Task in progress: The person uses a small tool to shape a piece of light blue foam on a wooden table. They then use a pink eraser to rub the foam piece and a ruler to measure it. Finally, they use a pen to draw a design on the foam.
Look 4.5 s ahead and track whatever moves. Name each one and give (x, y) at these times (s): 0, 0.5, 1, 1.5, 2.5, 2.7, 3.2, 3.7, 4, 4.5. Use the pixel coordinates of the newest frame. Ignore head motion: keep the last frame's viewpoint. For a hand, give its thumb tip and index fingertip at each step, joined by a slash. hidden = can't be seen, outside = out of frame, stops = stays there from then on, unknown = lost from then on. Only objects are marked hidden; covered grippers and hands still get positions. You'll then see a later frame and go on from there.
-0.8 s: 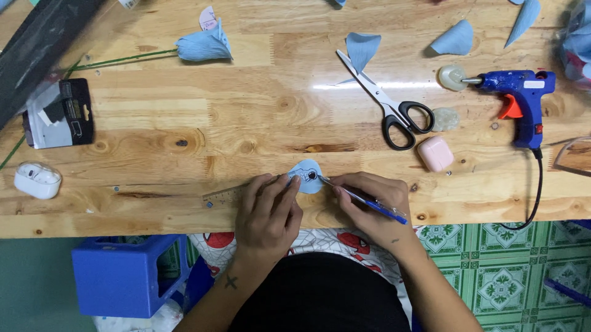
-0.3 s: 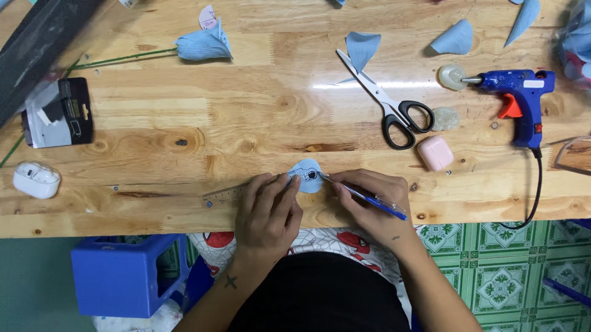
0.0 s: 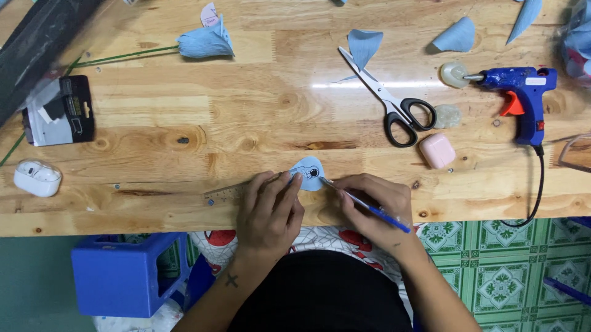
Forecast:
blue ballpoint pen: (366, 205) (352, 213) (351, 213) (352, 211) (342, 220) (341, 219) (344, 219) (341, 218) stops
right hand: (337, 193)/(333, 189) (327, 195)/(324, 193) (324, 198)/(322, 194) (329, 197)/(324, 193) (320, 201)/(315, 197) (317, 202)/(313, 199) (323, 199)/(318, 196) (319, 200)/(313, 196) (316, 201)/(311, 197) (314, 201)/(310, 196)

